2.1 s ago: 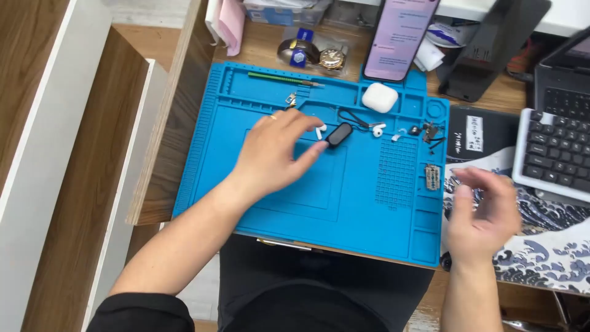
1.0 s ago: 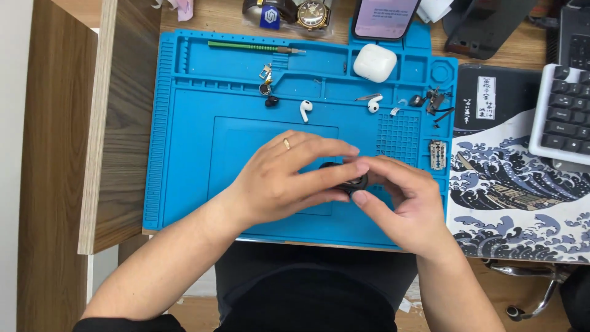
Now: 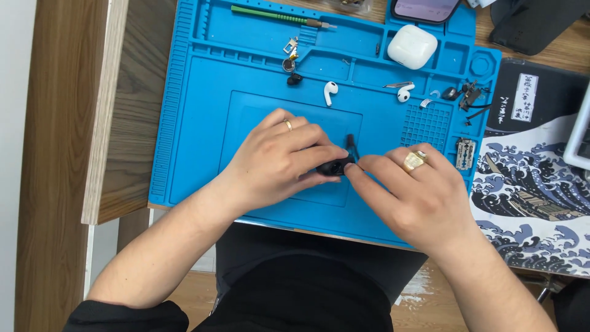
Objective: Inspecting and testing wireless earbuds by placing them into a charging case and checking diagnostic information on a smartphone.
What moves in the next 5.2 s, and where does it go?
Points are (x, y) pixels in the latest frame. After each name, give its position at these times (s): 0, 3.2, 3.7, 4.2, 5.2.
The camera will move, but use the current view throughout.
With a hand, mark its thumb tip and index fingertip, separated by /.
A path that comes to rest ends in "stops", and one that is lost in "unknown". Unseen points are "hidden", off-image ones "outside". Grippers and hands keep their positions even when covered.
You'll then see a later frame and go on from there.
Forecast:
black earbud charging case with strap: (334, 167) hidden hidden hidden (306, 167)

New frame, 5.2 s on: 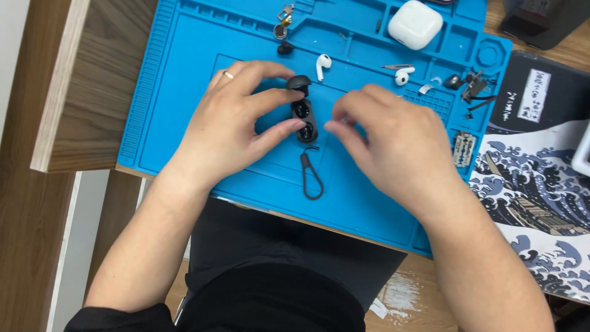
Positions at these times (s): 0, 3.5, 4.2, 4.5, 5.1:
black earbud charging case with strap: (303, 115) hidden hidden (327, 122) (283, 128)

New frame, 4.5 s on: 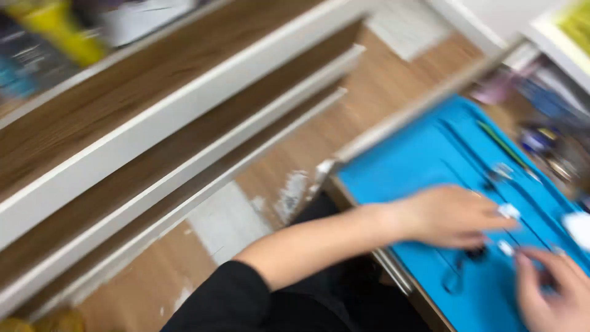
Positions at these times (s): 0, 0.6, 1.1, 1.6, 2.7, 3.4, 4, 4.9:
black earbud charging case with strap: (475, 251) (448, 232) (459, 242) (468, 224) (463, 219) stops
white earbud charging case: (579, 229) (579, 229) (579, 229) (589, 227) (459, 278) (488, 299) (490, 296) (494, 293)
white stemmed earbud: hidden (563, 258) (563, 258) (563, 258) (563, 258) (563, 258) (563, 258) (511, 291)
left hand: (487, 244)/(517, 227) (490, 235)/(499, 231) (502, 241)/(512, 234) (488, 224)/(514, 211) (464, 282)/(468, 269) (481, 299)/(492, 304) (492, 301)/(498, 286) (527, 277)/(531, 272)
right hand: (522, 262)/(519, 257) (515, 275)/(519, 269) outside outside outside/(509, 317) (521, 320)/(520, 301) (546, 295)/(551, 284) (531, 290)/(546, 281)

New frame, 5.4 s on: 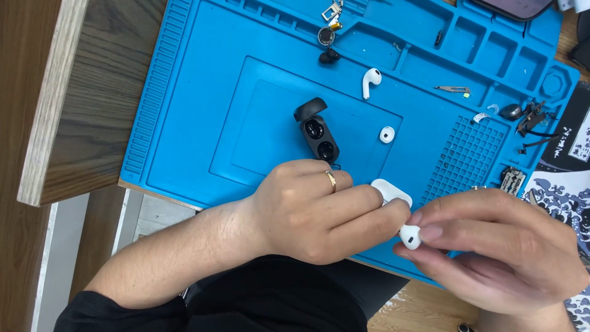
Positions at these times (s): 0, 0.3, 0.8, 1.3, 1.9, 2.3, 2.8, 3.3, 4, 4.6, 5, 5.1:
white stemmed earbud: (410, 236) (407, 232) (399, 205) (533, 153) (471, 160) (474, 174) (480, 185) (481, 186) (483, 191) (480, 197) (483, 193) (483, 193)
left hand: (405, 217)/(400, 206) (406, 210)/(398, 205) (409, 207)/(398, 195) outside (512, 169)/(512, 150) (511, 181)/(522, 161) (505, 192)/(526, 170) (511, 192)/(529, 170) (508, 200)/(528, 178) (500, 196)/(509, 181) (510, 208)/(487, 188) (510, 211)/(485, 187)
right hand: (397, 255)/(428, 229) (400, 241)/(428, 228) (399, 231)/(414, 230) (572, 31)/outside (561, 44)/outside (568, 30)/outside (529, 67)/(502, 11) (546, 55)/outside (552, 49)/outside (526, 58)/(509, 3) (515, 57)/(510, 1) (510, 58)/(511, 2)

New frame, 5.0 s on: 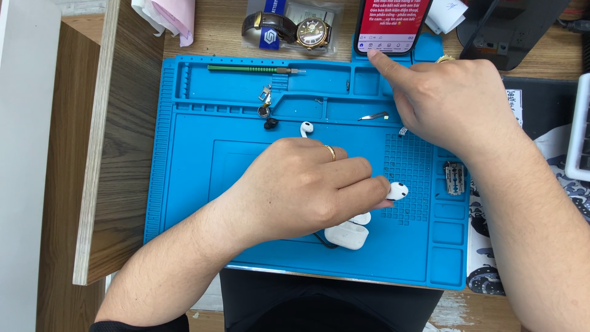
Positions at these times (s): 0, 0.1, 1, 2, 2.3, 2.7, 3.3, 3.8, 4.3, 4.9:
white stemmed earbud: (397, 191) (398, 191) (380, 173) (372, 187) (389, 200) (393, 204) (376, 200) (375, 187) (366, 202) (371, 193)
left hand: (389, 199)/(370, 188) (388, 201)/(369, 188) (379, 179)/(347, 180) (367, 192)/(358, 198) (377, 203)/(377, 203) (382, 207)/(380, 210) (378, 218)/(361, 237) (368, 196)/(348, 220) (358, 216)/(338, 234) (369, 203)/(348, 227)
right hand: (399, 83)/(375, 50) (395, 85)/(375, 52) (376, 98)/(372, 80) (364, 203)/(377, 175) (379, 221)/(386, 180) (388, 222)/(387, 188) (359, 220)/(382, 185) (366, 209)/(372, 182) (371, 219)/(359, 198) (358, 141)/(360, 145)

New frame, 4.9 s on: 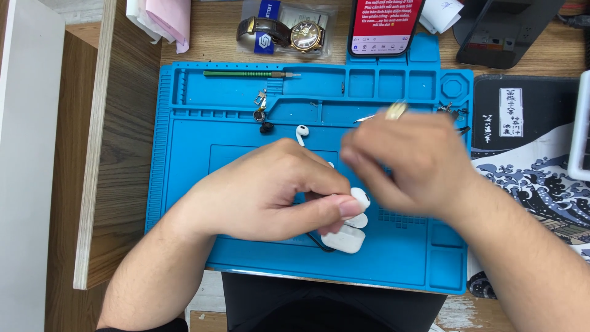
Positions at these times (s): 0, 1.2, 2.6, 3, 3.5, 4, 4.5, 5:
white stemmed earbud: (360, 198) (364, 197) (371, 192) (371, 194) (372, 195) (372, 197) (373, 199) (376, 203)
left hand: (356, 209)/(338, 233) (363, 210)/(345, 225) (375, 203)/(352, 222) (375, 206)/(359, 222) (374, 208)/(357, 224) (374, 209)/(360, 224) (377, 211)/(362, 225) (378, 216)/(361, 233)
right hand: (350, 145)/(353, 149) (372, 98)/(388, 34) (373, 98)/(392, 38) (372, 98)/(392, 36) (371, 99)/(392, 37) (371, 100)/(389, 36) stops

